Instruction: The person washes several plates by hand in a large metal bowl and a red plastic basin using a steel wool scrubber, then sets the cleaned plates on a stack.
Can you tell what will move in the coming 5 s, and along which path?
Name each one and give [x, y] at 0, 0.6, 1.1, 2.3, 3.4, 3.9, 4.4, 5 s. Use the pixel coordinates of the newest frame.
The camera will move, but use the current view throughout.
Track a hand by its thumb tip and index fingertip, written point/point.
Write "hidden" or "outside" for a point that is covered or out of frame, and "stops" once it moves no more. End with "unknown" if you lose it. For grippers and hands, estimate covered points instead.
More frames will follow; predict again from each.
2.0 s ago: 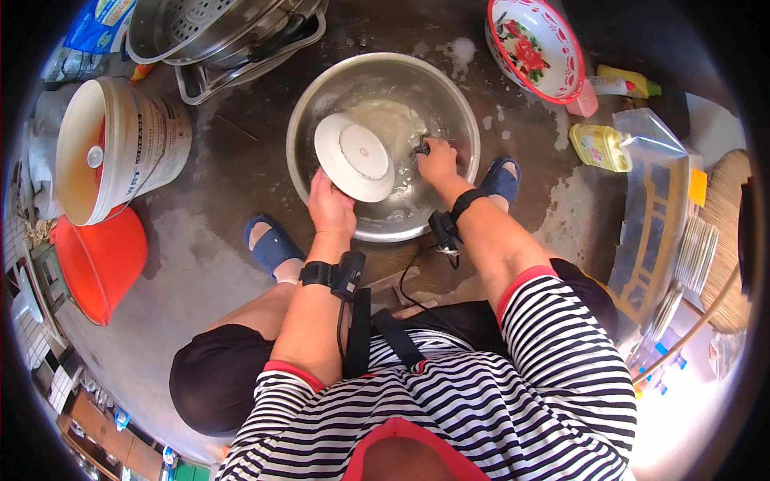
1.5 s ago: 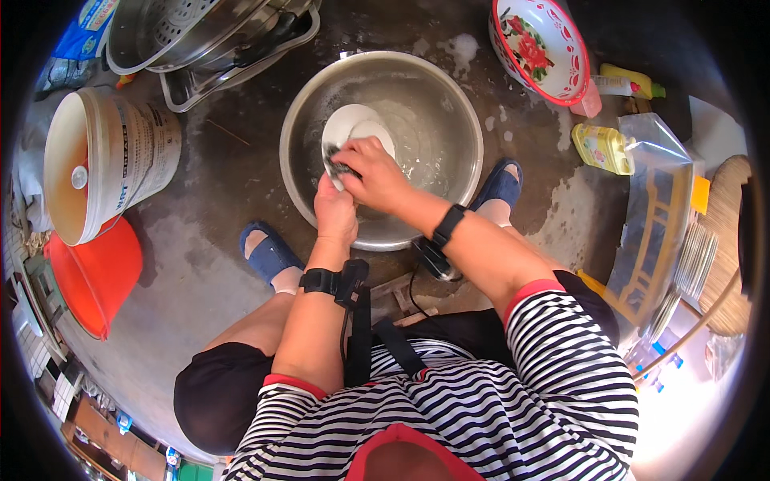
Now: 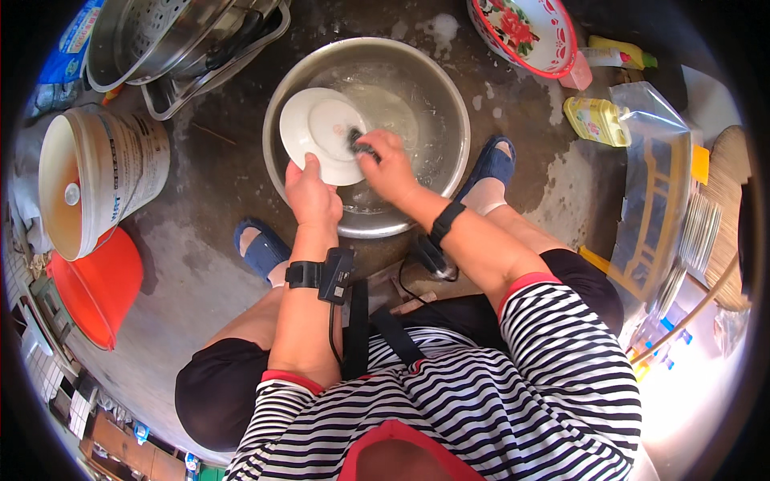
white plate with floral rim: [325, 135] [329, 118] [348, 130] [317, 140] [344, 111] [340, 159] [353, 129] [308, 143]
steel wool scrubber: [360, 143] [337, 156] [389, 99] [355, 144] [313, 164] [332, 118] [412, 128] [383, 145]
left hand: [307, 154]/[307, 143] [330, 158]/[325, 140] [336, 160]/[334, 140] [309, 160]/[308, 146] [320, 162]/[320, 145] [326, 165]/[328, 145] [324, 177]/[318, 141] [283, 157]/[292, 141]
right hand: [362, 156]/[362, 141] [345, 161]/[343, 142] [385, 97]/[387, 91] [358, 154]/[356, 136] [332, 171]/[324, 155] [341, 121]/[336, 103] [408, 114]/[406, 99] [373, 148]/[370, 138]

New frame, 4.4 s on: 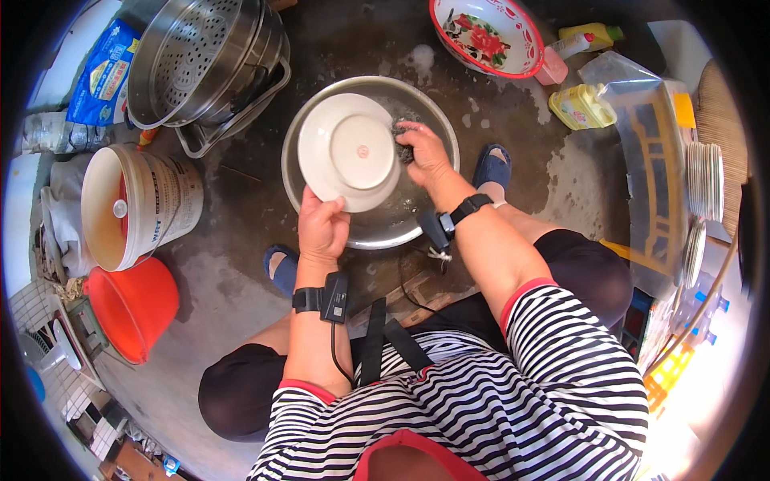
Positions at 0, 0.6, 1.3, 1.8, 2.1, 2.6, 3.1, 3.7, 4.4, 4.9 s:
white plate with floral rim: [350, 152] [318, 170] [323, 160] [340, 162] [357, 168] [364, 169] [329, 172] [333, 162] [340, 174] [344, 170]
steel wool scrubber: [404, 147] [384, 168] [372, 161] [420, 157] [440, 186] [429, 163] [422, 148] [349, 198] [387, 171] [385, 130]
left hand: [331, 192]/[324, 165] [298, 182]/[305, 171] [298, 178]/[310, 163] [288, 184]/[316, 161] [300, 179]/[328, 159] [309, 170]/[355, 151] [315, 199]/[317, 181] [320, 186]/[324, 175] [348, 206]/[332, 181] [352, 205]/[337, 179]
right hand: [398, 135]/[395, 123] [376, 171]/[373, 164] [375, 168]/[372, 156] [408, 125]/[397, 134] [412, 164]/[394, 149] [398, 210]/[394, 203] [416, 163]/[419, 146] [359, 203]/[352, 185] [390, 175]/[390, 162] [378, 133]/[384, 121]

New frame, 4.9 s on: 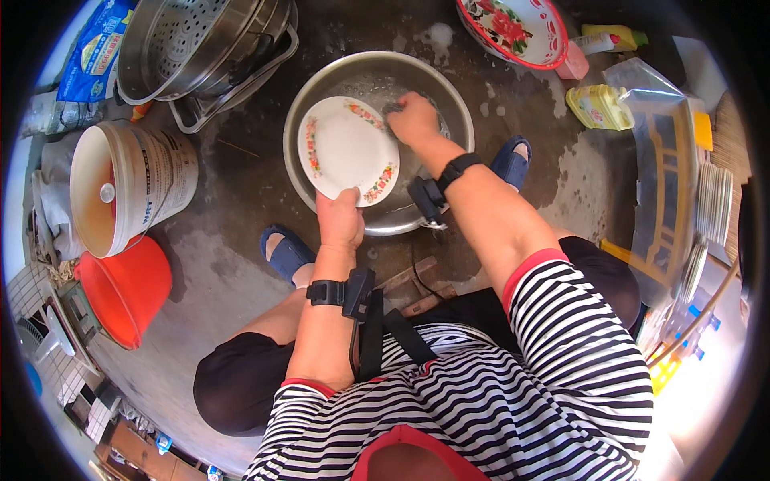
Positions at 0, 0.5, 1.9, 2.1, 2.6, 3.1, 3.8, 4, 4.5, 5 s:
white plate with floral rim: [349, 152] [342, 149] [325, 151] [331, 135] [314, 124] [314, 120] [302, 144] [311, 147] [318, 152] [341, 155]
steel wool scrubber: [393, 111] [379, 98] [395, 148] [345, 176] [361, 156] [379, 133] [407, 154] [407, 148] [407, 134] [396, 125]
left hand: [356, 190]/[341, 161] [352, 189]/[334, 162] [315, 174]/[313, 161] [310, 170]/[323, 153] [298, 162]/[313, 134] [293, 163]/[310, 132] [296, 168]/[286, 154] [301, 170]/[295, 157] [302, 173]/[303, 161] [329, 175]/[324, 161]
right hand: [386, 113]/[393, 101] [379, 108]/[383, 94] [400, 143]/[394, 134] [358, 174]/[347, 163] [354, 164]/[367, 140] [360, 150]/[368, 126] [416, 163]/[412, 158] [415, 153]/[407, 145] [401, 143]/[400, 132] [401, 136]/[388, 127]

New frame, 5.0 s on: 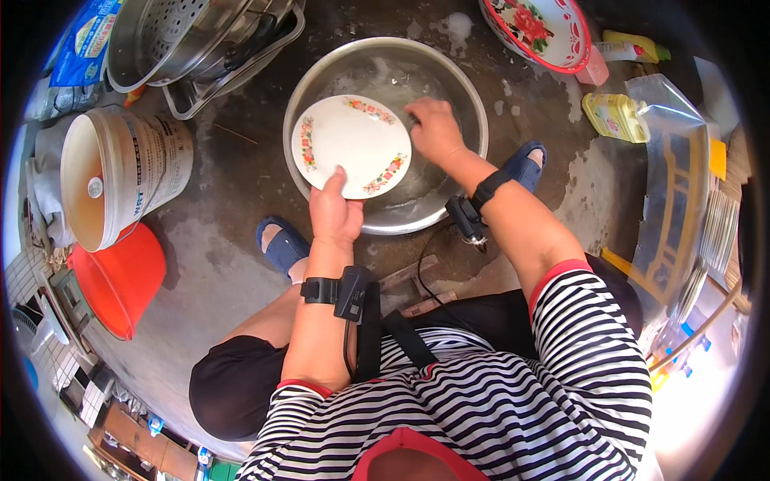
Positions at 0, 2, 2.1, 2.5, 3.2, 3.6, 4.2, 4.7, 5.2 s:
white plate with floral rim: [351, 146] [317, 161] [326, 158] [335, 151] [490, 143] [676, 230] [687, 281] [692, 283] [696, 304]
steel wool scrubber: [413, 117] [438, 136] [439, 139] [444, 150] hidden hidden [668, 302] [668, 305] [670, 283]
left hand: [337, 166]/[333, 150] [329, 183]/[301, 157] [333, 179]/[307, 152] [328, 175]/[315, 148] [354, 137]/[363, 131] [358, 151]/[360, 139] [299, 179]/[297, 167] [316, 174]/[313, 162] [326, 173]/[323, 160]
right hand: [416, 129]/[403, 118] [446, 128]/[444, 117] [461, 134]/[457, 132] [435, 122]/[430, 132] [527, 136]/[521, 111] [664, 238]/[661, 231] [678, 307]/[676, 301] [690, 300]/[677, 295] [684, 261]/[676, 263]

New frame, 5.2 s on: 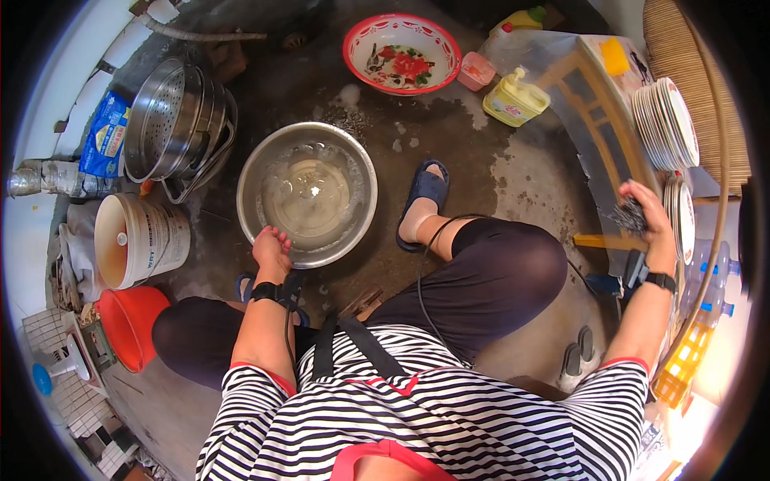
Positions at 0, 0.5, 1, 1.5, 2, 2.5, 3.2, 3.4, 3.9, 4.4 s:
steel wool scrubber: [630, 215] [530, 122] [486, 116] [436, 113] [438, 161] [392, 197] [392, 192] [393, 191] [393, 187] [405, 178]
large metal bowl: [307, 194] [307, 194] [307, 194] [307, 194] [307, 194] [306, 196] [309, 206] [301, 206] [299, 196] [298, 180]
red and white floral basin: [402, 54] [402, 54] [402, 54] [403, 60] [397, 97] stops
left hand: [272, 233]/[271, 225] [280, 243]/[279, 237] [411, 252]/[410, 243] [411, 286]/[416, 289] [399, 298]/[406, 299] [302, 294]/[309, 297] [234, 234]/[246, 235] [221, 233]/[234, 233] [214, 212]/[223, 211] [206, 171]/[208, 174]
right hand: [632, 182]/[626, 191] [508, 117]/[512, 114] [461, 105]/[474, 115] [428, 94]/[429, 98] [430, 136]/[424, 146] [368, 187]/[382, 187] [373, 187]/[376, 187] [368, 185]/[371, 184] [376, 176]/[376, 178] [384, 164]/[382, 168]

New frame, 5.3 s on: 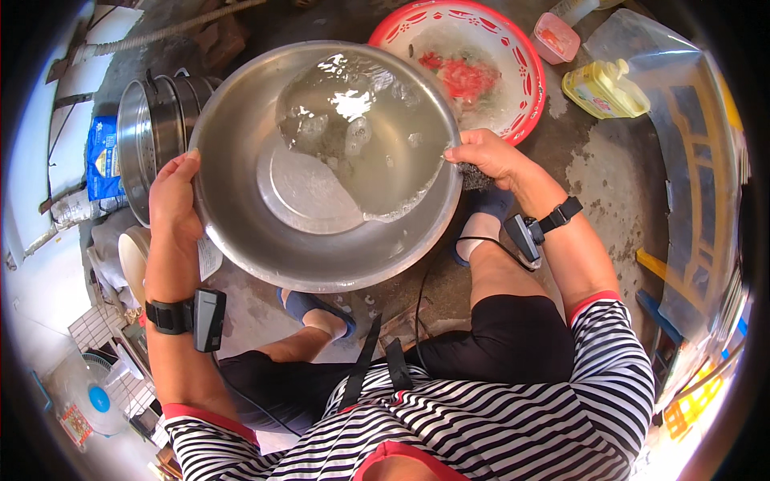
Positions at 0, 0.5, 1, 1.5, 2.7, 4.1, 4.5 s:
steel wool scrubber: [474, 176] [478, 169] [478, 173] [471, 175] [535, 219] outside hidden
large metal bowl: [325, 167] [320, 156] [313, 153] [304, 147] [375, 211] outside outside
left hand: [195, 153]/[202, 152] [181, 121]/[188, 121] [172, 105]/[186, 104] [168, 68]/[193, 73] [254, 211]/[260, 216] [302, 103]/[315, 95] [320, 112]/[330, 102]
right hand: [446, 154]/[443, 156] [448, 145]/[446, 149] [448, 149]/[447, 153] [443, 153]/[441, 160] [496, 182]/[492, 191] outside outside

